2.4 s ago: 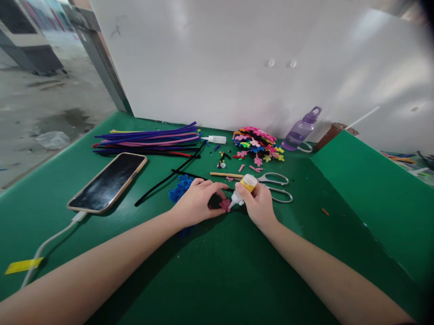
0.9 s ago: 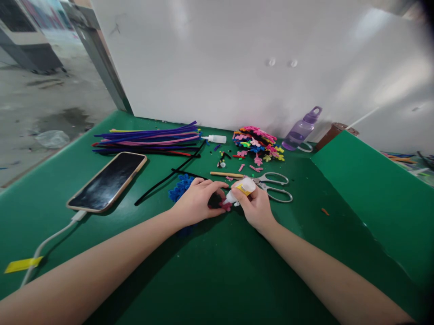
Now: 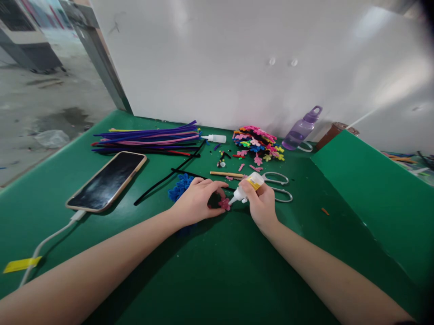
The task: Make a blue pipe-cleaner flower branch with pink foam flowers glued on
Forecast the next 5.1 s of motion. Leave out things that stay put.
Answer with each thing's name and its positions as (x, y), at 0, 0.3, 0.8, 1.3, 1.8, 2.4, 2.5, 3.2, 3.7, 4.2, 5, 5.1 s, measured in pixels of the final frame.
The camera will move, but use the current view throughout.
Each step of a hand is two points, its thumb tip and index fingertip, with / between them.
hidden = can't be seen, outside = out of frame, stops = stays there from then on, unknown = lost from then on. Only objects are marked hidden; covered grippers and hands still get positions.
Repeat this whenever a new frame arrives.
white glue bottle with yellow label: (248, 187) (246, 185) (247, 186) (254, 183) (254, 179) (248, 174) (249, 174) (248, 174) (250, 176) (250, 176) (253, 179) (251, 182)
blue pipe-cleaner flower branch: (181, 190) (181, 190) (181, 190) (181, 190) (192, 207) (192, 203) (193, 203) (193, 205) stops
left hand: (226, 210)/(230, 189) (226, 210)/(230, 189) (226, 210)/(230, 189) (226, 210)/(230, 187) (209, 181)/(212, 179) (204, 181)/(203, 183) (204, 185)/(201, 184) (207, 185)/(205, 185) (215, 180)/(217, 178) (215, 173)/(216, 170) (219, 186)/(216, 181) (219, 187)/(217, 184)
right hand: (243, 182)/(241, 187) (241, 181)/(239, 183) (240, 182)/(240, 185) (253, 177)/(247, 181) (254, 178)/(254, 173) (245, 179)/(255, 174) (246, 178)/(255, 174) (247, 177)/(254, 175) (246, 178)/(252, 173) (250, 176)/(251, 175) (249, 180)/(252, 173) (247, 180)/(249, 177)

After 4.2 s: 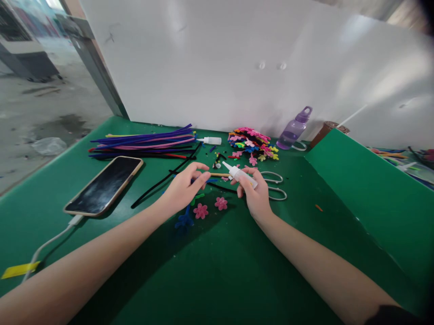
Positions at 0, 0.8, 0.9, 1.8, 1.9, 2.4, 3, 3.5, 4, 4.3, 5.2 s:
white glue bottle with yellow label: (241, 175) (244, 178) (242, 181) (240, 183) (240, 183) (237, 183) (238, 183) (239, 184) (243, 180) (238, 184) (236, 185)
left hand: (208, 174)/(210, 171) (212, 186)/(210, 182) (212, 187)/(211, 184) (211, 183)/(210, 183) stops
right hand: (241, 176)/(243, 174) (240, 179)/(243, 173) (238, 180)/(240, 176) (237, 180)/(237, 180) (237, 180)/(237, 180) (235, 182)/(233, 180) (236, 181)/(235, 180) (236, 182)/(236, 181) (242, 177)/(240, 177) (234, 183)/(233, 181) (231, 185)/(231, 182)

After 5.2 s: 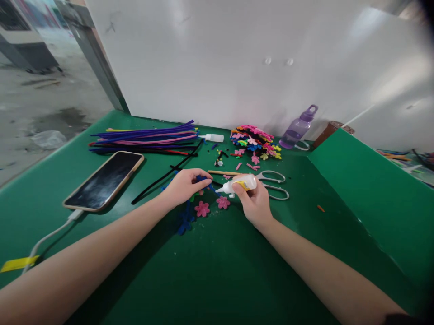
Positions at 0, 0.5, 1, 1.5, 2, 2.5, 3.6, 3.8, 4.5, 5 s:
white glue bottle with yellow label: (239, 184) (245, 184) (252, 177) (252, 176) (252, 176) (252, 177) (243, 183) (243, 183) (247, 184) (243, 185)
blue pipe-cleaner flower branch: (189, 204) (188, 202) (187, 205) (186, 200) (186, 200) (184, 196) stops
left hand: (213, 181)/(212, 181) (212, 178)/(211, 178) (212, 185)/(208, 182) (213, 195)/(209, 193) (211, 188)/(212, 186) (216, 193)/(217, 199) (219, 195)/(220, 199) (219, 195)/(220, 199) (218, 197)/(220, 201) (219, 198)/(219, 201)
right hand: (235, 184)/(235, 181) (242, 181)/(242, 180) (253, 172)/(249, 175) (252, 171)/(249, 176) (252, 171)/(250, 176) (252, 171)/(250, 176) (236, 182)/(239, 182) (236, 181)/(239, 182) (240, 180)/(242, 180) (237, 182)/(238, 181)

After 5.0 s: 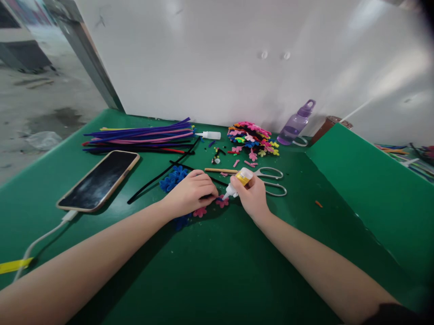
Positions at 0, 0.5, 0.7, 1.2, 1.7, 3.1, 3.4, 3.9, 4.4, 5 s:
right hand: (233, 179)/(235, 178) (233, 178)/(236, 179) (233, 178)/(236, 179) (234, 178)/(237, 178) (239, 177)/(242, 178) (228, 185)/(234, 185) (228, 185)/(235, 187) (227, 185)/(235, 188) (232, 178)/(237, 181) (240, 174)/(242, 177)

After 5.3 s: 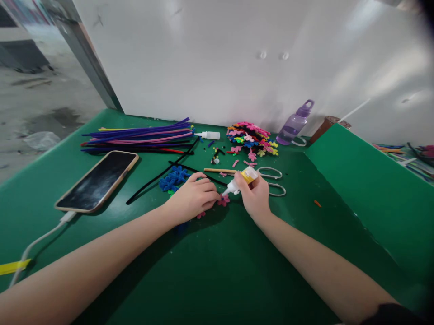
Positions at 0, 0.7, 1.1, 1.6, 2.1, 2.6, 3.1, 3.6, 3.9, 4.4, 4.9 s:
blue pipe-cleaner flower branch: (180, 190) (180, 191) (179, 191) (179, 191) (179, 191) (179, 191) (179, 191) (179, 191) (178, 191) (185, 198) (185, 198)
left hand: (217, 198)/(221, 201) (218, 198)/(221, 201) (218, 198)/(220, 201) (218, 198)/(219, 202) (218, 198)/(219, 201) (218, 198)/(220, 202) (217, 198)/(218, 201) (217, 198)/(219, 201) (218, 198)/(220, 199) (194, 176)/(194, 178) (188, 176)/(186, 182)
right hand: (237, 175)/(239, 179) (234, 178)/(236, 181) (233, 179)/(236, 183) (230, 182)/(234, 183) (230, 183)/(236, 187) (231, 182)/(236, 186) (229, 184)/(234, 188) (227, 186)/(234, 189) (237, 178)/(241, 181) (239, 173)/(241, 175) (238, 173)/(240, 176)

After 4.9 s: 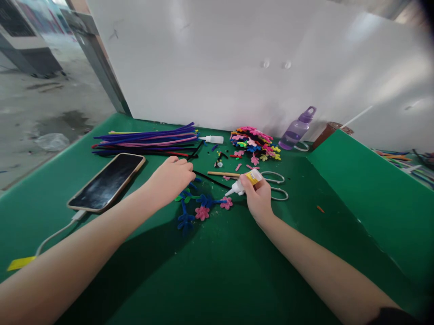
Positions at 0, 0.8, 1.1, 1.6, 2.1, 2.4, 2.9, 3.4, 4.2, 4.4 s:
white glue bottle with yellow label: (246, 181) (249, 180) (249, 180) (238, 180) stops
blue pipe-cleaner flower branch: (190, 200) (192, 206) stops
left hand: (193, 179)/(191, 184) (210, 184)/(212, 185) (210, 188)/(216, 187) (206, 186)/(211, 185) (211, 190)/(214, 189) (212, 191)/(213, 193) stops
right hand: (242, 177)/(243, 180) (247, 175)/(246, 178) (245, 176)/(245, 178) (234, 179)/(234, 177) (234, 180)/(233, 179) (233, 181)/(232, 181) (235, 180)/(235, 179) (230, 185)/(230, 181) (233, 183)/(234, 182) (234, 183)/(234, 182)

